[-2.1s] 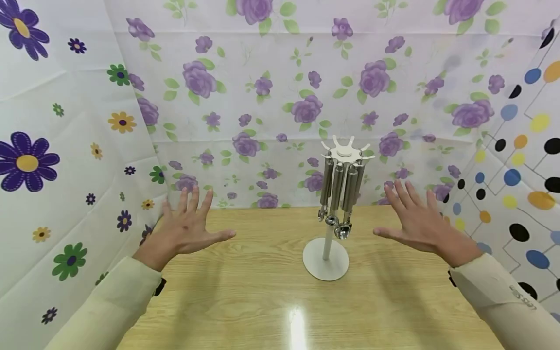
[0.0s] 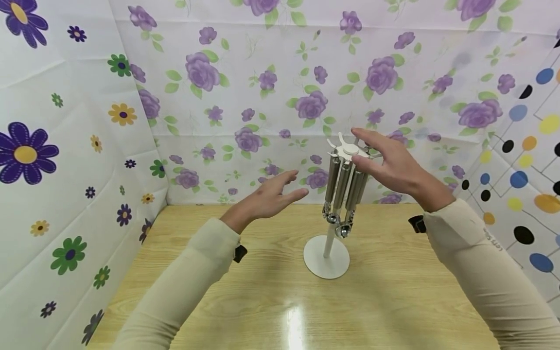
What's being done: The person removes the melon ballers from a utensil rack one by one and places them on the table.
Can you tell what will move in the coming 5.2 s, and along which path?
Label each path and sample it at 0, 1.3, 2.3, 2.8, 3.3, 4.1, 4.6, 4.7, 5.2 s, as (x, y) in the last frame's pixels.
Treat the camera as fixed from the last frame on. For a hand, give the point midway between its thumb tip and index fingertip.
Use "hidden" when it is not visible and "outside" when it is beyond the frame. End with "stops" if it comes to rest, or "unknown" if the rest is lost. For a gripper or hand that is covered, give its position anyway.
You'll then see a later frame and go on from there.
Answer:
steel melon baller with round scoop: (330, 186) (330, 184) (298, 184) (293, 203) (289, 216) (281, 237) (285, 246) (284, 250) (284, 257)
left hand: (300, 179) (330, 171) (299, 169) (294, 186) (291, 200) (283, 217) (285, 228) (284, 231) (284, 240)

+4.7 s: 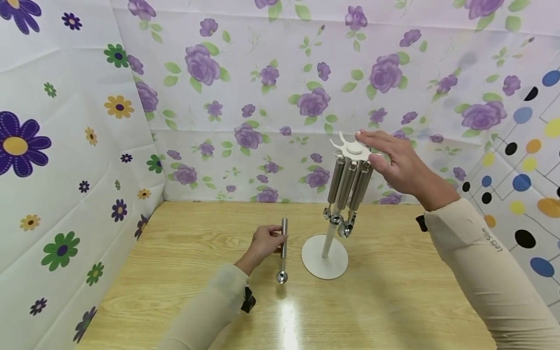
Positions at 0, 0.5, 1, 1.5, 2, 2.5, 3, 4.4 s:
steel melon baller with round scoop: (283, 250) (282, 257) (284, 261) stops
steel melon baller with small oval scoop: (334, 187) (334, 187) (334, 187) (334, 187) (334, 187) (334, 187) (334, 187) (307, 194)
left hand: (283, 230) (282, 239) (283, 246) (281, 245) (297, 213) (325, 191) (336, 187) (307, 192)

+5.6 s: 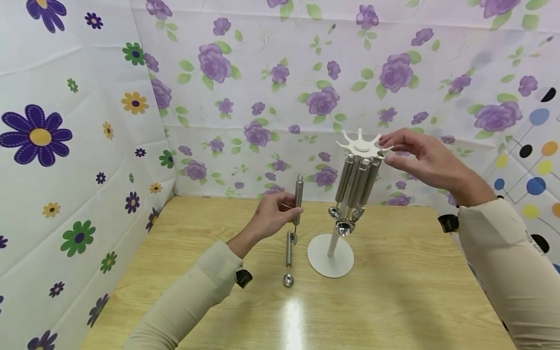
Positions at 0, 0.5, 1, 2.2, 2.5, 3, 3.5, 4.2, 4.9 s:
steel melon baller with small oval scoop: (297, 209) (291, 216) (288, 218) (276, 231) (275, 232) (276, 233) (275, 235) (274, 238) (272, 249)
left hand: (298, 207) (292, 213) (290, 215) (277, 224) (277, 225) (277, 226) (276, 227) (275, 229) (273, 240)
right hand: (378, 155) (377, 161) (362, 150) stops

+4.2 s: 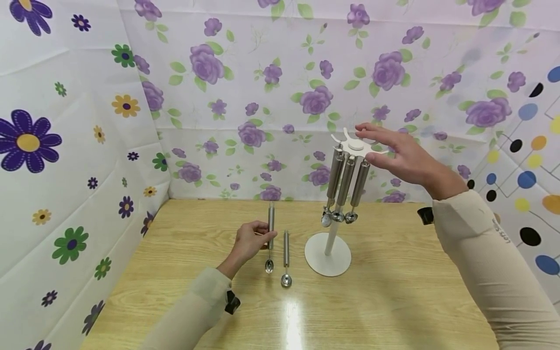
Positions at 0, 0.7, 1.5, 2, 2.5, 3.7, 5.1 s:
steel melon baller with small oval scoop: (270, 238) (268, 250) (266, 256) stops
left hand: (271, 229) (270, 240) (268, 249) (269, 249) (270, 250) (275, 228) (319, 181)

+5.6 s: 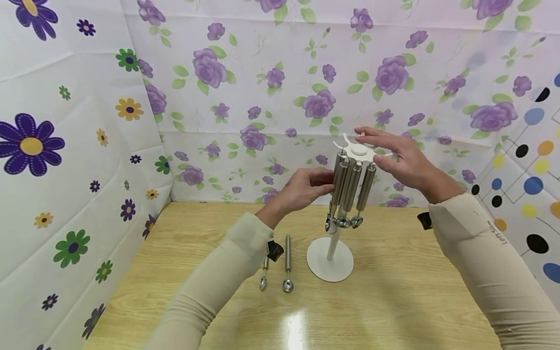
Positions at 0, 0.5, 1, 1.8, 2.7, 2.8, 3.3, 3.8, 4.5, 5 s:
steel melon baller with round scoop: (335, 183) (333, 180) (320, 178) (291, 200) (270, 222) (268, 225) (257, 242) (253, 253) (251, 259) (249, 259)
left hand: (333, 181) (331, 179) (318, 177) (291, 196) (271, 216) (269, 219) (259, 234) (254, 245) (252, 251) (251, 253)

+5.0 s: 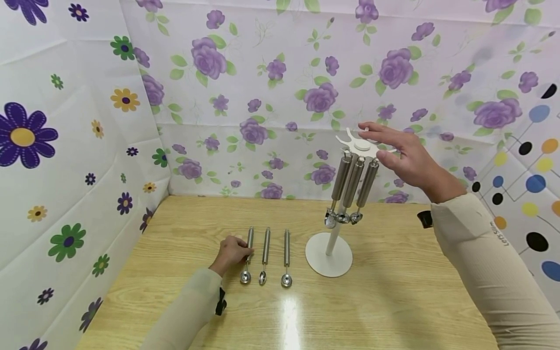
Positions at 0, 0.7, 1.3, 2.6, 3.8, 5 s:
steel melon baller with round scoop: (248, 255) (248, 254) (254, 269) stops
left hand: (250, 248) (249, 248) (243, 240) (283, 207) (334, 192) (326, 193)

